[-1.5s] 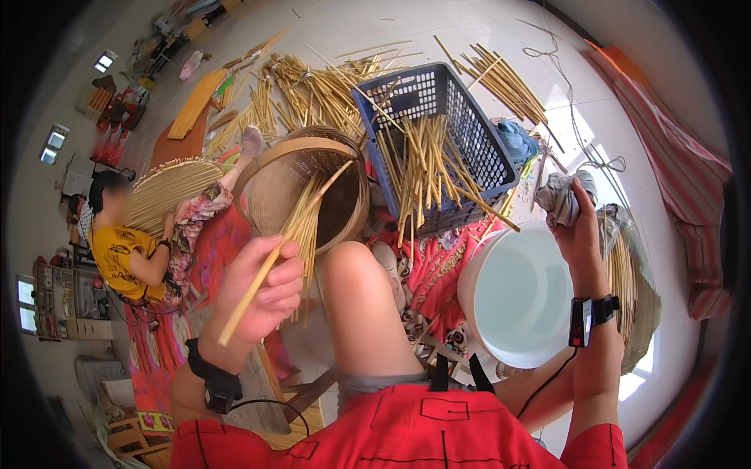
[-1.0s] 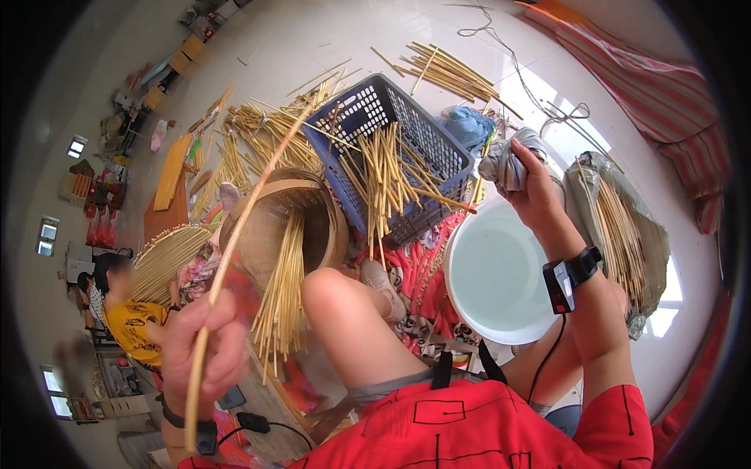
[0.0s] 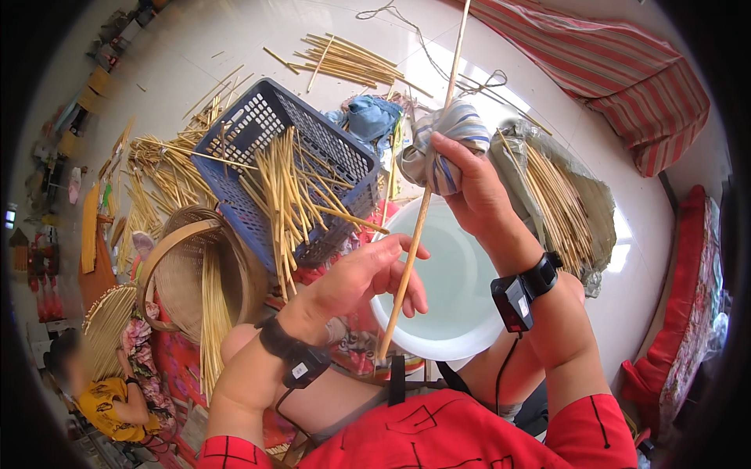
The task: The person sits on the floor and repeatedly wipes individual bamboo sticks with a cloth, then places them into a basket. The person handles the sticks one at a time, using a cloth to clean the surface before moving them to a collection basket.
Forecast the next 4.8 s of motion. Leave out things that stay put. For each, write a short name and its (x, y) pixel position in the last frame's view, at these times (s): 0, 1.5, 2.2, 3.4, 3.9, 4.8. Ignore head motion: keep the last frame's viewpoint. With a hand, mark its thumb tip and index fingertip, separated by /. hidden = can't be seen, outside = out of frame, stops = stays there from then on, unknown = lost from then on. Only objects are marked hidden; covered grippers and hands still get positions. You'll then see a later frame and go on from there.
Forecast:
striped grey cloth: (446, 145) (456, 154) (420, 174) (471, 138) (533, 113) (464, 158)
thin bamboo stick: (431, 182) (440, 191) (417, 172) (473, 136) (462, 152) (317, 220)
left hand: (401, 245)/(425, 257) (421, 256)/(444, 266) (397, 224)/(408, 240) (373, 224)/(370, 228) (347, 223)/(338, 227) (364, 200)/(363, 187)
right hand: (440, 133)/(432, 133) (449, 141)/(443, 144) (402, 187)/(402, 174) (453, 133)/(452, 127) (532, 97)/(528, 95) (459, 142)/(452, 143)

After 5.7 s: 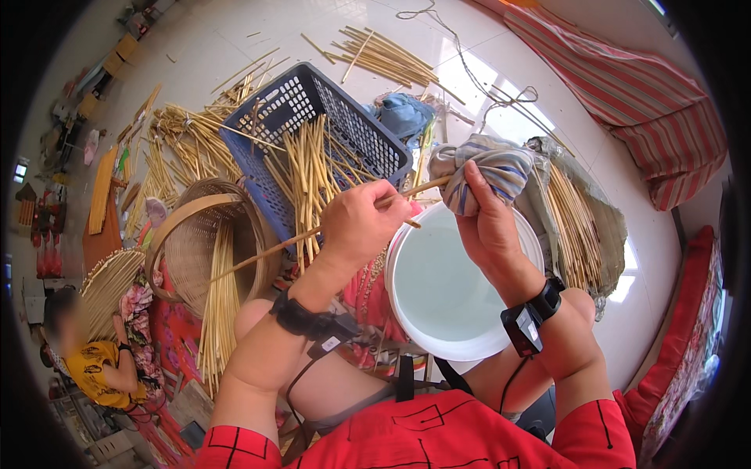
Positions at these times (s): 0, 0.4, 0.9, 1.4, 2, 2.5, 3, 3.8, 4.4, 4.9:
striped grey cloth: (483, 171) (485, 170) (487, 168) (485, 170) (482, 170) (548, 139) (484, 167) (566, 139) (574, 138) (523, 134)
thin bamboo stick: (358, 212) (359, 208) (360, 206) (364, 206) (369, 203) (394, 186) (414, 185) (399, 180) (399, 183) (415, 171)
left hand: (400, 200)/(393, 199) (401, 200)/(394, 198) (401, 198)/(394, 196) (404, 197)/(397, 198) (397, 197)/(392, 201) (387, 192)/(385, 186) (401, 195)/(403, 184) (381, 189)/(379, 182) stops
right hand: (474, 162)/(467, 157) (474, 163)/(467, 154) (476, 163)/(468, 154) (473, 164)/(464, 154) (470, 165)/(458, 154) (550, 125)/(541, 121) (469, 157)/(471, 152) (562, 123)/(559, 124) (579, 120)/(570, 120) (538, 121)/(520, 115)

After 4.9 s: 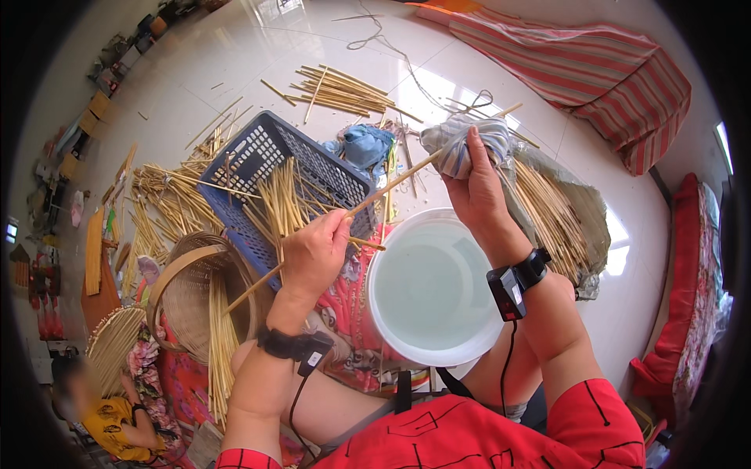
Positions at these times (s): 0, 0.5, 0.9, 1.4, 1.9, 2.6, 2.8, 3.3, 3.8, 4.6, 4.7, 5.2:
striped grey cloth: (466, 143) (429, 177) (464, 156) (515, 132) (474, 144) (371, 255) (370, 267) (365, 283) (394, 230) (410, 189) (419, 183) (480, 148)
thin bamboo stick: (370, 199) (372, 213) (364, 211) (451, 161) (454, 164) (346, 183) (332, 187) (291, 197) (233, 186) (441, 148) (443, 148) (418, 182)
left hand: (346, 220)/(345, 214) (359, 227)/(357, 217) (353, 225)/(353, 208) (350, 223)/(347, 213) (359, 238)/(357, 242) (325, 194)/(352, 193) (332, 201)/(353, 200) (285, 187)/(297, 192) (237, 189)/(253, 184) (374, 231)/(371, 231) (372, 231)/(367, 234) (352, 229)/(340, 234)
right hand: (477, 128)/(460, 126) (415, 171)/(412, 167) (455, 141)/(452, 144) (505, 118)/(504, 119) (464, 137)/(463, 133) (366, 283)/(351, 255) (368, 298)/(349, 266) (365, 314)/(349, 291) (383, 248)/(381, 235) (402, 191)/(397, 180) (411, 181)/(404, 174) (473, 135)/(471, 132)

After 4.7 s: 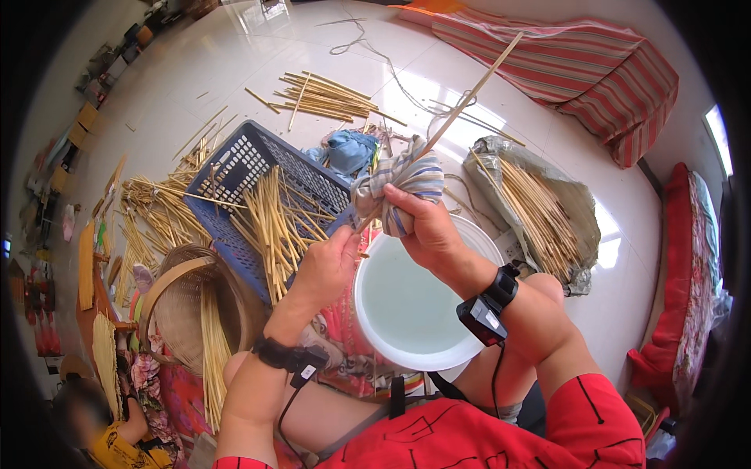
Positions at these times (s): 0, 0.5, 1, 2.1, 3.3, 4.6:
striped grey cloth: (399, 189) (460, 150) (532, 144) (499, 146) (482, 149) (473, 150)
thin bamboo stick: (422, 152) (398, 188) (373, 208) (320, 261) (273, 263) (249, 260)
left hand: (355, 239)/(350, 242) (334, 238)/(322, 243) (303, 244)/(292, 246) (321, 255)/(327, 257) (271, 235)/(268, 227) (175, 294)/(177, 287)
right hand: (390, 188)/(383, 181) (453, 137)/(451, 134) (531, 129)/(529, 129) (495, 130)/(490, 128) (478, 134)/(473, 133) (471, 134)/(464, 134)

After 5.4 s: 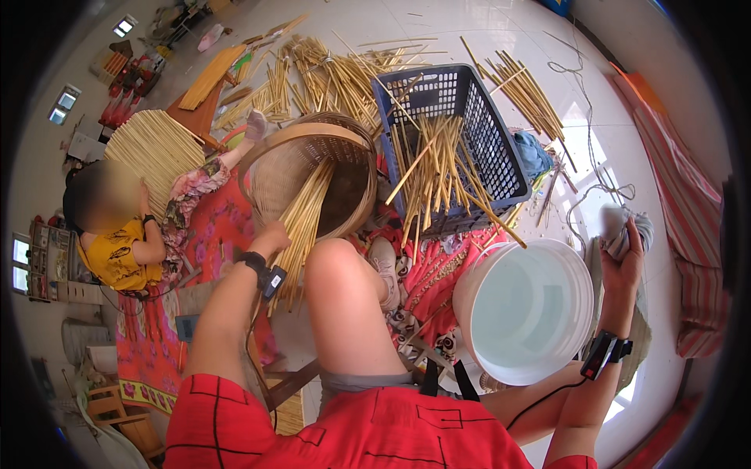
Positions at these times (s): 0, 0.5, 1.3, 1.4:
striped grey cloth: (627, 233) (620, 228) (604, 224) (602, 223)
thin bamboo stick: hidden (299, 228) (330, 124) (338, 122)
left hand: (285, 241)/(280, 235) (270, 274)/(264, 272) (231, 265)/(230, 260) (250, 244)/(248, 242)
right hand: (631, 221)/(626, 214) (622, 217)/(616, 212) (612, 210)/(605, 209) (606, 209)/(599, 208)

